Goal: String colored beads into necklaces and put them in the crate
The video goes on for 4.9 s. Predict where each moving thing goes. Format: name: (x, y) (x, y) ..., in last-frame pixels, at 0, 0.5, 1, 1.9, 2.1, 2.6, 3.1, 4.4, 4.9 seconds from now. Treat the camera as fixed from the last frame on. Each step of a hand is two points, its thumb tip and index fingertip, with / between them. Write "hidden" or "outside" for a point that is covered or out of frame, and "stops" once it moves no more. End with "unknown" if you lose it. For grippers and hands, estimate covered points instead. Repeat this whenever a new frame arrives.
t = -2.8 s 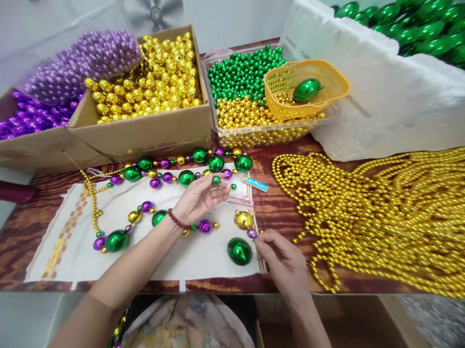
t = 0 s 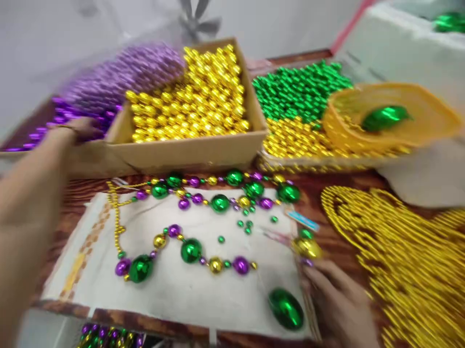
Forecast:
long threaded beading needle: (305, 232) (307, 228) (275, 237) (267, 244) (267, 242) (270, 240) (281, 240) outside hidden
small green bead: (306, 234) (305, 226) (268, 228) (263, 240) (263, 238) (264, 234) (275, 234) hidden hidden
medium purple bead: hidden hidden hidden (241, 202) (245, 205) (258, 218) (269, 213) (309, 233) (293, 246)
medium gold bead: (307, 248) (302, 241) (272, 242) (270, 255) (270, 252) (270, 246) (273, 247) hidden hidden
small lilac bead: (308, 263) (304, 256) (280, 259) (281, 273) (281, 270) (280, 263) (270, 259) (274, 275) (274, 275)
large green bead: (286, 308) (286, 308) (286, 308) (286, 308) (286, 308) (286, 308) (286, 308) (286, 308) (274, 296)
right hand: (303, 268)/(303, 271) (309, 266)/(306, 269) (292, 273)/(292, 278) (298, 289)/(295, 296) (296, 288)/(293, 294) (293, 276)/(288, 280) (290, 271)/(287, 271) (425, 251)/(404, 247) unknown

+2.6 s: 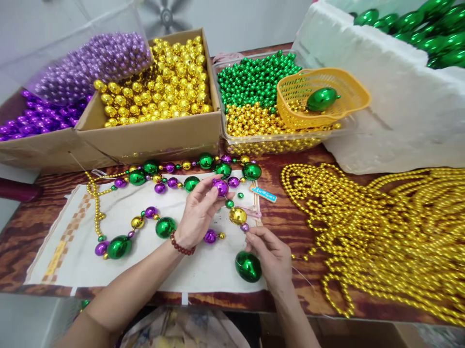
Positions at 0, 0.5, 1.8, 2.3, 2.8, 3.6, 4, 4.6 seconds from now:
long threaded beading needle: (232, 207) (237, 203) (401, 160) hidden hidden hidden (453, 139) (266, 202)
partly strung bead necklace: (166, 227) (166, 227) (166, 227) (166, 227) (161, 234) (152, 243) (165, 237) (165, 237)
small green bead: (230, 204) (235, 201) hidden hidden hidden (212, 227) stops
medium purple bead: (221, 189) (233, 186) (266, 200) (255, 214) (227, 214) (204, 221) (213, 216) (213, 216)
medium gold bead: (238, 216) (237, 214) hidden hidden (237, 233) (230, 228) stops
small lilac bead: (245, 227) (236, 225) (239, 237) stops
large green bead: (248, 266) (248, 266) (248, 266) (238, 257) (230, 249) stops
left hand: (221, 187)/(221, 177) (236, 180)/(240, 181) (282, 211)/(280, 208) (265, 228)/(266, 218) (231, 224)/(230, 217) (205, 226)/(202, 217) (196, 201)/(195, 193) (253, 113)/(255, 122)
right hand: (247, 232)/(245, 236) (245, 227)/(243, 229) (320, 187)/(314, 190) unknown

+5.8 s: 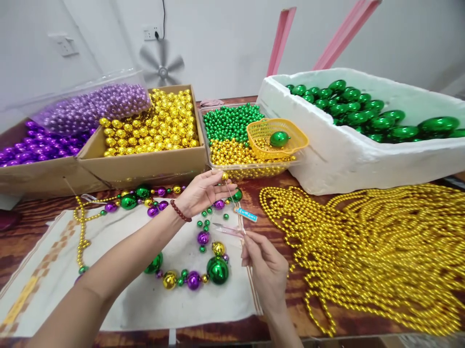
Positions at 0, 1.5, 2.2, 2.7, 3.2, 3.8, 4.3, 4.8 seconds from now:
long threaded beading needle: (237, 208) (245, 226) (244, 231) (244, 220) (200, 222) (194, 224) (188, 227) (189, 214)
small gold bead: (225, 176) (245, 217) (249, 243) (252, 239) (207, 239) (197, 237) (191, 237) (197, 233)
large green bead: (280, 139) (280, 139) (284, 137) (229, 153) (180, 185) (177, 195) (176, 208) (188, 214)
left hand: (224, 174)/(223, 175) (247, 209)/(243, 205) (287, 144)/(293, 134) (231, 140)/(238, 147) (167, 175)/(179, 180) (164, 190)/(172, 183) (164, 206)/(171, 198) (180, 213)/(184, 201)
right hand: (247, 238)/(240, 235) (249, 244)/(243, 244) (250, 254)/(241, 253) (250, 248)/(245, 249) (214, 248)/(208, 250) (204, 245)/(199, 245) (198, 245)/(194, 248) (201, 240)/(200, 242)

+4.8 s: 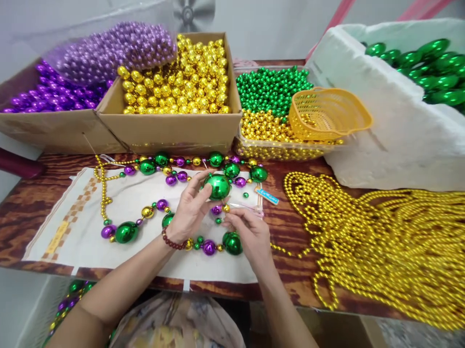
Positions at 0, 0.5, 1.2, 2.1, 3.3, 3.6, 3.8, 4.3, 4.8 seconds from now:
long threaded beading needle: (216, 188) (267, 179) (250, 190) (219, 195) (239, 167) (252, 164) (233, 170) (229, 170) (336, 50)
small gold bead: (226, 208) (262, 207) (252, 211) (233, 217) (210, 220) (204, 220) (204, 220) (204, 220) hidden
large green bead: (217, 188) (266, 191) (252, 195) (223, 202) (228, 191) (217, 199) (209, 200) (200, 204) (202, 210)
small lilac bead: hidden hidden (221, 177) (196, 169) (239, 172) hidden hidden hidden hidden
left hand: (214, 186)/(216, 173) (215, 185)/(220, 184) (221, 181)/(220, 179) (197, 166)/(202, 163) (240, 167)/(242, 172) (239, 180)/(238, 186) (230, 183)/(229, 191) (219, 190)/(219, 197) (212, 189)/(216, 190)
right hand: (228, 214)/(225, 216) (258, 211)/(259, 215) (251, 217)/(250, 223) (238, 222)/(236, 231) (243, 173)/(240, 171) (261, 150)/(259, 155) (242, 162)/(242, 165) (227, 166)/(226, 172) (317, 61)/(314, 93)

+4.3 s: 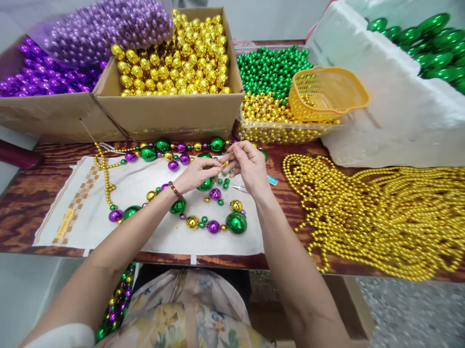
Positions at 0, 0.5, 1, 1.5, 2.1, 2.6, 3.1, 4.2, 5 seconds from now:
long threaded beading needle: (232, 149) (346, 4) (215, 34) (177, 22) (141, 29) (137, 70) (118, 78) (175, 104) hidden
partly strung bead necklace: (178, 205) (173, 207) (173, 209) (180, 206) (176, 223) (175, 232) hidden (190, 234) (201, 236)
medium purple bead: (215, 193) (215, 193) (236, 199) stops
medium gold bead: (236, 206) (236, 206) (247, 221) (227, 229) stops
large green bead: (236, 223) (236, 223) (239, 235) (239, 233) (239, 233) (242, 233) hidden (260, 229) (260, 229)
large green bead: (206, 181) (208, 187) (207, 194) (207, 194) (207, 194) (207, 194) (207, 194) (207, 194) (219, 199)
left hand: (222, 170)/(222, 177) (215, 170)/(219, 172) (207, 178)/(207, 175) (183, 220)/(189, 196) (186, 233)/(185, 209) (222, 243)/(228, 226) unknown
right hand: (231, 144)/(229, 152) (326, 21)/(322, 52) (221, 35)/(222, 67) (175, 61)/(186, 90) (155, 90)/(170, 118) (158, 122)/(171, 143) (143, 133)/(154, 153) (175, 139)/(177, 141) (86, 73)/(93, 106)

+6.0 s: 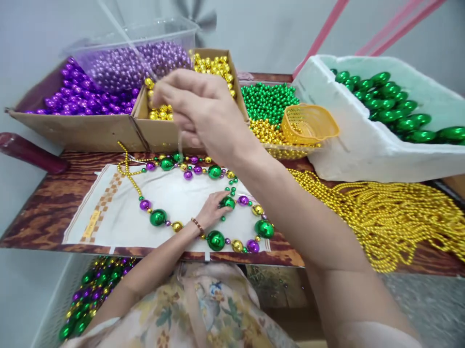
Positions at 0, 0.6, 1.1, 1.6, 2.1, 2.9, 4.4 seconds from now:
long threaded beading needle: hidden (199, 63) (205, 64) (214, 70) (215, 112) (237, 183) (208, 184)
left hand: (230, 208)/(232, 193) (182, 165)/(188, 162) (218, 157)/(220, 164) (203, 168)/(204, 171) (198, 193)/(199, 188) (198, 110)/(198, 113) (186, 152)/(192, 150)

